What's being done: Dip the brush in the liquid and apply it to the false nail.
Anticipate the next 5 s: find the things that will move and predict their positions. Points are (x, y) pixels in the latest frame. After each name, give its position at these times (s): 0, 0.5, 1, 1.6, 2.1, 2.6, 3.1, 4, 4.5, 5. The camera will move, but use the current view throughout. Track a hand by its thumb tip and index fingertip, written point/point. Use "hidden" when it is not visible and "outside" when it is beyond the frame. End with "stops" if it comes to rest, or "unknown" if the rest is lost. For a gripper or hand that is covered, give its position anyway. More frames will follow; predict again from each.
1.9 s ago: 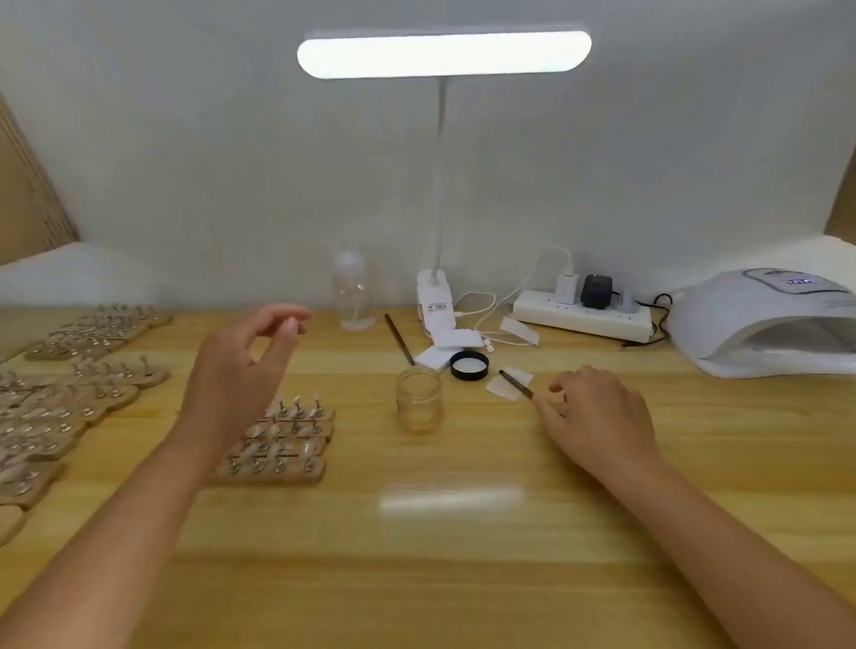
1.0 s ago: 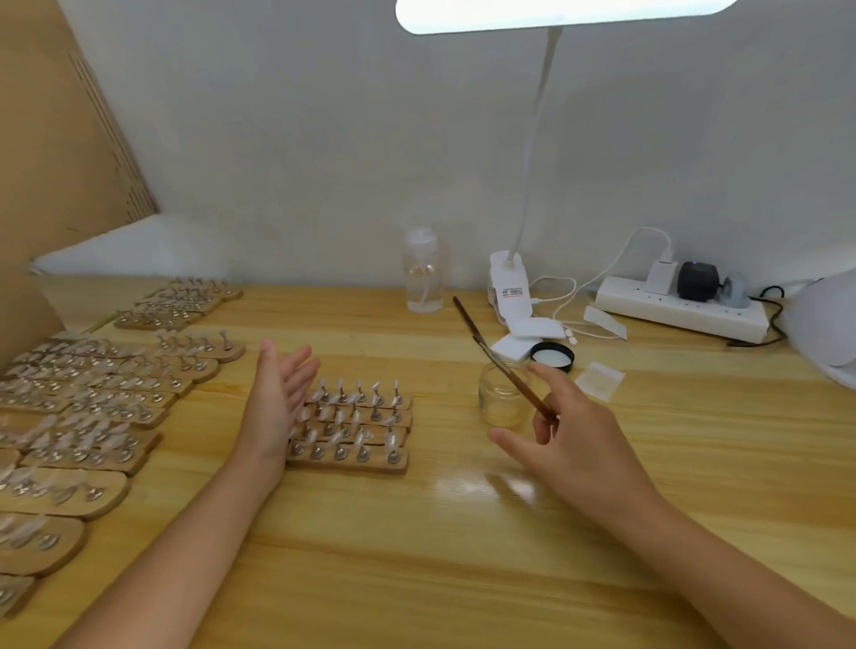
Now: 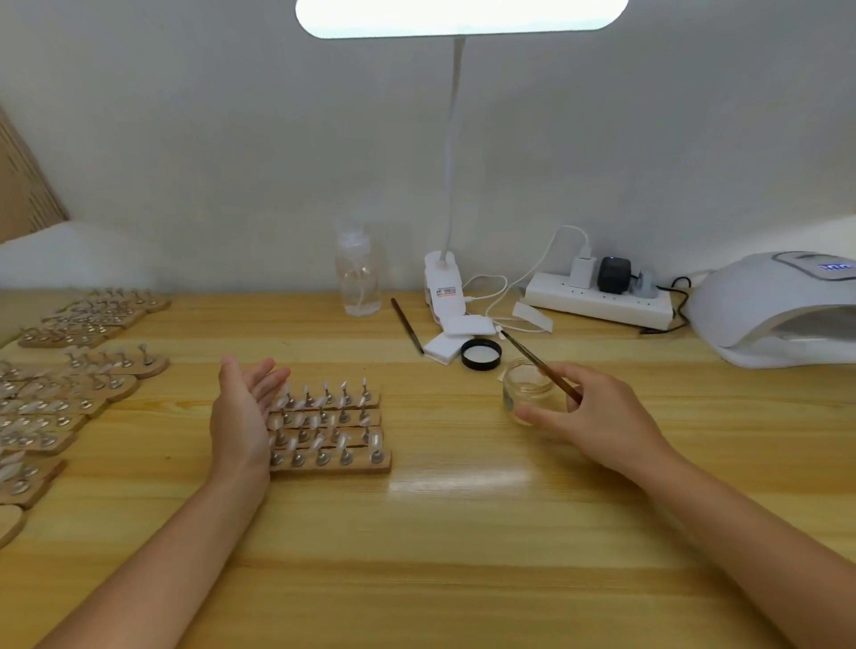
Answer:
brown-handled nail brush: (546, 369) (520, 360) (503, 383) (591, 325) (647, 348) (560, 321) (533, 328) (602, 323) (634, 418) (612, 472)
small clear glass jar: (527, 392) (504, 379) (498, 388) stops
wooden nail holder strip: (330, 462) (382, 452) (379, 451) (404, 455) (538, 448) (526, 439) (524, 440) stops
wooden nail holder strip: (328, 439) (377, 426) stops
wooden nail holder strip: (325, 419) (372, 407) stops
false nail on metal stand: (276, 455) (276, 455) (276, 455) (276, 455) (276, 455) (276, 455) (276, 455) (472, 428) (480, 432) (485, 429)
left hand: (225, 355)/(275, 355) (284, 341)/(321, 339) (279, 377)/(294, 357) (366, 482)/(361, 452) (505, 449)/(501, 430) (491, 446)/(487, 420) (486, 435)/(487, 419) (485, 436)/(491, 426) (484, 440)/(496, 429) (484, 443)/(498, 430)
right hand: (511, 404)/(526, 357) (488, 391)/(503, 348) (471, 419)/(515, 323) (583, 348)/(556, 322) (656, 291)/(576, 321) (495, 316)/(528, 331) (489, 342)/(513, 347) (545, 323)/(571, 335) (558, 377)/(540, 391) (556, 410)/(519, 442)

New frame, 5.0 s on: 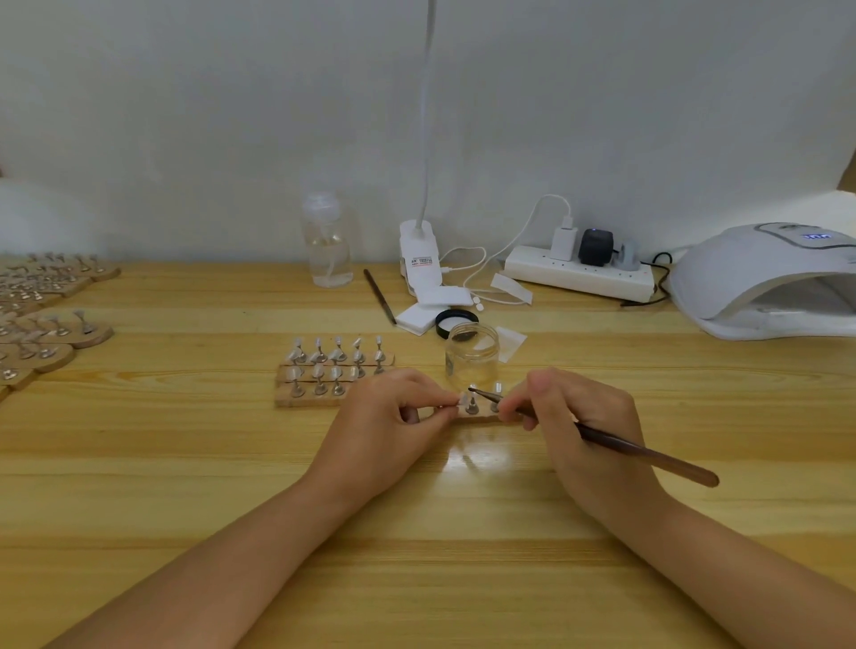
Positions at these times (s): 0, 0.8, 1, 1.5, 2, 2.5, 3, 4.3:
right hand: (533, 369)/(492, 407) (525, 376)/(492, 425) (511, 378)/(482, 414) (530, 374)/(494, 424) (523, 373)/(487, 413) (523, 376)/(493, 430) (515, 374)/(480, 410) (520, 379)/(488, 418)

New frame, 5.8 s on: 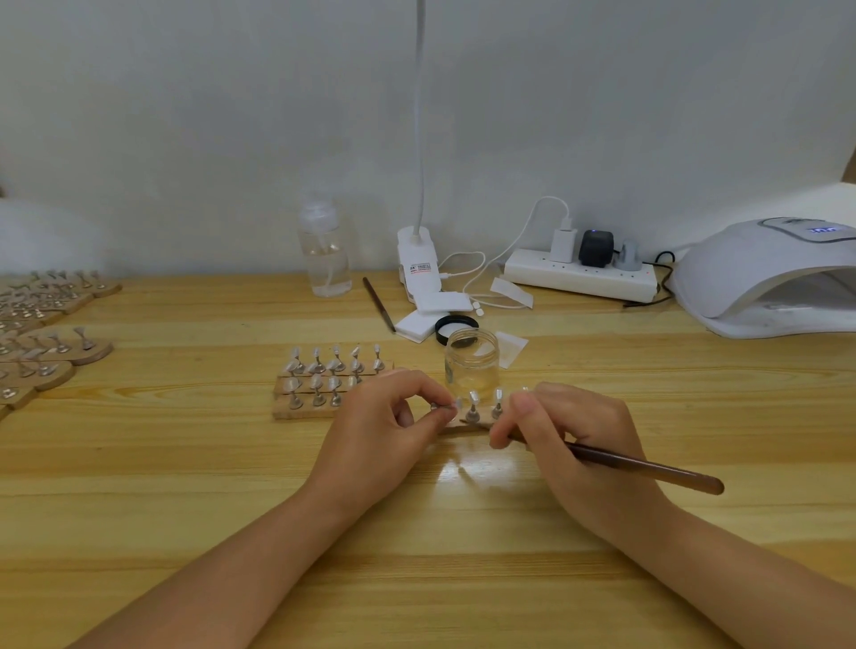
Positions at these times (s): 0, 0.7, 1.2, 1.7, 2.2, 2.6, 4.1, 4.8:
brown-handled nail brush: (588, 454) (577, 445) (579, 446) (610, 435) (594, 424) (555, 430) (622, 428) (534, 289)
false nail on metal stand: (472, 409) (472, 409) (472, 409) (472, 409) (472, 409) (472, 409) (462, 396) (451, 378)
left hand: (455, 413)/(457, 411) (454, 405)/(468, 396) (451, 405)/(470, 396) (458, 406)/(467, 402) (463, 415)/(462, 415) (473, 423)/(457, 409) (468, 406)/(479, 395) (457, 391)/(471, 378)
right hand: (512, 388)/(485, 434) (502, 385)/(477, 406) (503, 388)/(480, 418) (537, 365)/(507, 396) (522, 364)/(508, 369) (490, 387)/(482, 378) (559, 348)/(515, 352) (472, 271)/(503, 304)

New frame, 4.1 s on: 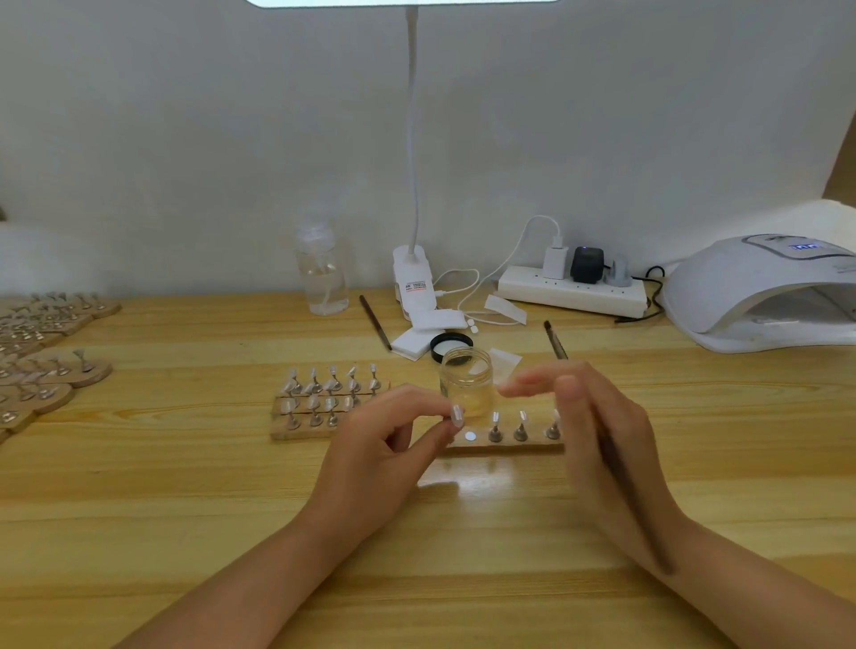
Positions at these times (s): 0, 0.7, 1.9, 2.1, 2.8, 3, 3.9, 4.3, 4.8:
brown-handled nail brush: (609, 448) (524, 310) (579, 297) (600, 329) (577, 454) (595, 460) (581, 454) stops
false nail on metal stand: (456, 416) (444, 399) (445, 396) (446, 398) (448, 402) stops
left hand: (461, 427)/(472, 416) (451, 412)/(464, 399) stops
right hand: (547, 371)/(506, 374) (464, 292)/(495, 325) (519, 268)/(542, 317) (544, 284)/(532, 322) (539, 376)/(479, 411) (559, 380)/(493, 424) (538, 376)/(485, 413) stops

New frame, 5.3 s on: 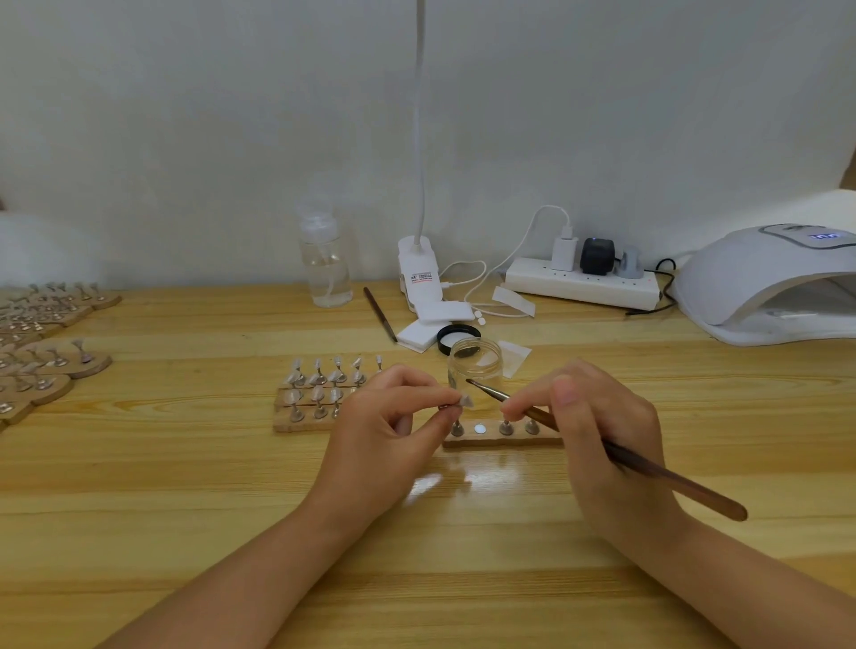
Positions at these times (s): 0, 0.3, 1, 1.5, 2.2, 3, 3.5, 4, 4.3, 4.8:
brown-handled nail brush: (607, 448) (623, 445) (606, 450) (595, 451) (606, 442) (600, 460) (606, 463) (592, 459) (582, 456) (603, 460)
false nail on metal stand: (463, 401) (455, 394) (453, 395) (451, 396) (452, 392) stops
left hand: (460, 410)/(479, 392) (457, 404)/(468, 391) (453, 403)/(461, 392) (451, 404)/(457, 397) (454, 399)/(462, 393) (457, 404)/(472, 385) stops
right hand: (559, 368)/(505, 404) (573, 374)/(517, 424) (559, 374)/(503, 408) (547, 376)/(491, 420) (562, 369)/(521, 351) (535, 387)/(486, 431) (543, 385)/(490, 425) (529, 388)/(481, 430) (523, 391)/(476, 425) (538, 383)/(487, 428)

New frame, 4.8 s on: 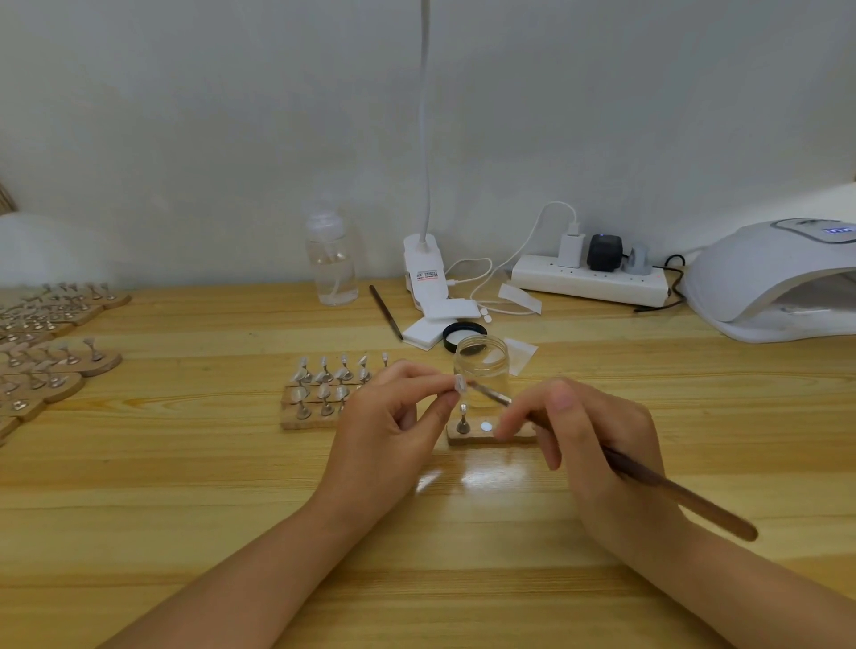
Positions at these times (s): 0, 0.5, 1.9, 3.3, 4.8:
right hand: (544, 380)/(493, 426) (542, 383)/(497, 437) (540, 383)/(488, 426) (562, 378)/(505, 431) (538, 384)/(491, 432)

